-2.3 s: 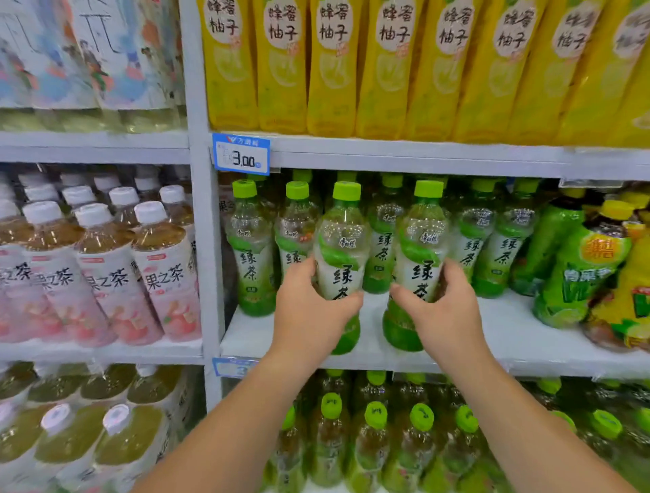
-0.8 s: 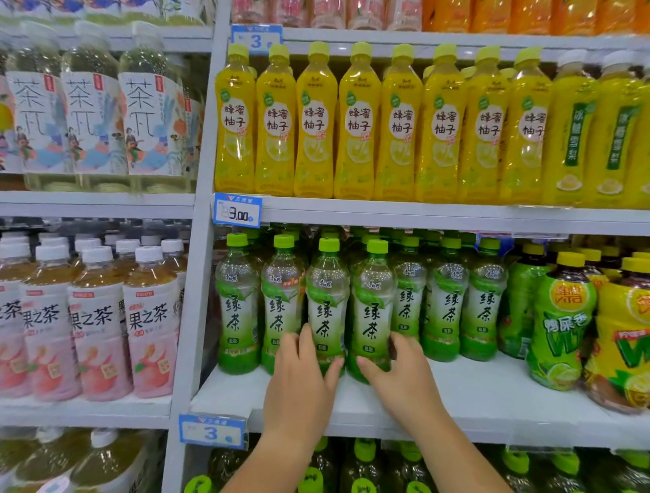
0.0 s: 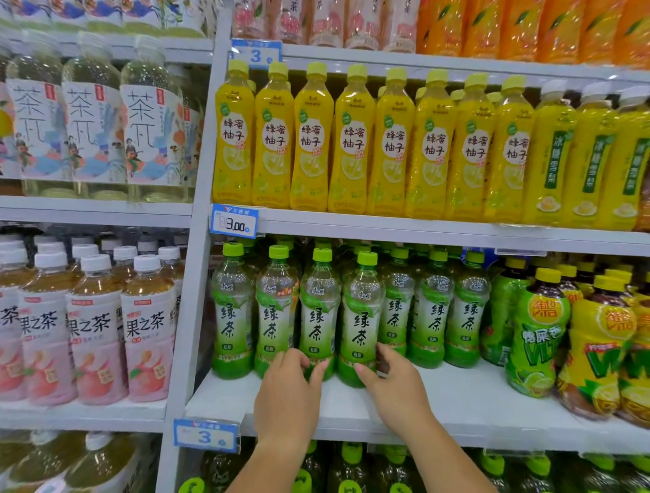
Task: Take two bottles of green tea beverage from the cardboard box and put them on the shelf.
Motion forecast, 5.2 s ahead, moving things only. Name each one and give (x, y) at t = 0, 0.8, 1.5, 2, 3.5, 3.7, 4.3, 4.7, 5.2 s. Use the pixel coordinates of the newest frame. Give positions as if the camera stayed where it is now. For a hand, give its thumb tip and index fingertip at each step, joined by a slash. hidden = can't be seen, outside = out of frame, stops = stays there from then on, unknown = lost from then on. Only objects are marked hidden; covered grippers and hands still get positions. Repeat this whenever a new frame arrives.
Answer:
left hand: (328, 356)/(313, 367) (323, 373)/(311, 360) (347, 435)/(322, 417) unknown
right hand: (356, 364)/(367, 339) (364, 363)/(380, 351) (439, 451)/(441, 444) unknown

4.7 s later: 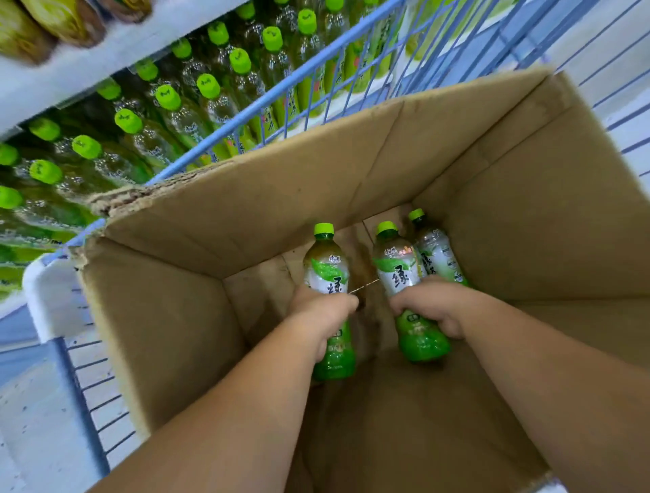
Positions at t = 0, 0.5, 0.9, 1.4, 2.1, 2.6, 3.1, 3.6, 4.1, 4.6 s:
green tea bottle: (329, 302) (272, 358) hidden hidden outside outside outside outside outside outside
green tea bottle: (408, 292) (418, 279) (308, 305) outside outside outside outside outside outside outside
left hand: (353, 307)/(336, 296) (355, 315)/(346, 298) (12, 466)/(26, 347) outside outside outside outside outside outside outside
right hand: (394, 317)/(394, 303) (396, 314)/(401, 302) (273, 369)/(304, 308) outside outside outside outside outside outside outside

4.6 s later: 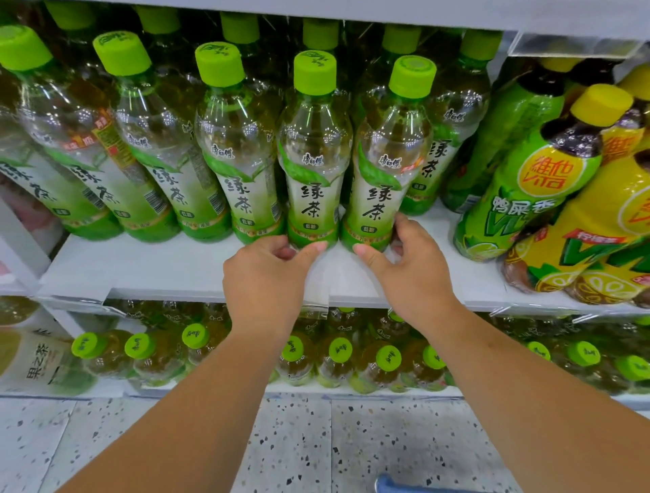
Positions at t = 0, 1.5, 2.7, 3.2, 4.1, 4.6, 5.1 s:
green tea bottle: (386, 161) (383, 178) stops
left hand: (323, 233)/(300, 254) (284, 491)/(278, 389) unknown
right hand: (355, 243)/(371, 213) (437, 475)/(446, 410) unknown

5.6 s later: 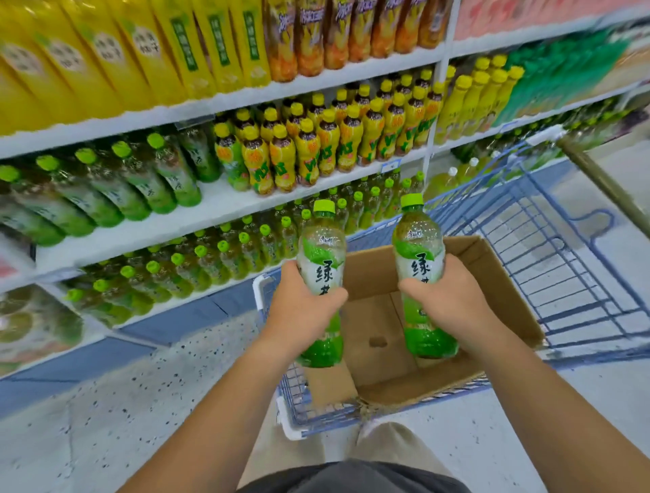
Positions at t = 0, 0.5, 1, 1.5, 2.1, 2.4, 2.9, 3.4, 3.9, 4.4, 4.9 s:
green tea bottle: (322, 284) (174, 325) (27, 275) (127, 214) (143, 201) (143, 197) (143, 198) (143, 197) (144, 196) (82, 227) (19, 232)
green tea bottle: (422, 276) (297, 278) (145, 244) (182, 195) (201, 179) (205, 174) (208, 170) (206, 167) (195, 179) (186, 184) (186, 184)
left hand: (338, 291)/(316, 271) (206, 320)/(167, 304) (61, 273)/(27, 255) (143, 216)/(126, 204) (157, 203)/(139, 189) (164, 211)/(138, 190) (169, 219)/(149, 203) (169, 219)/(150, 203) (168, 221)/(149, 200) (100, 253)/(81, 229) (43, 254)/(18, 236)
right hand: (397, 284)/(411, 273) (274, 288)/(293, 266) (123, 248)/(147, 228) (172, 199)/(183, 187) (191, 183)/(202, 174) (199, 195)/(217, 181) (208, 199)/(223, 184) (207, 196)/(225, 183) (200, 203)/(202, 195) (77, 244)/(74, 234) (23, 250)/(23, 237)

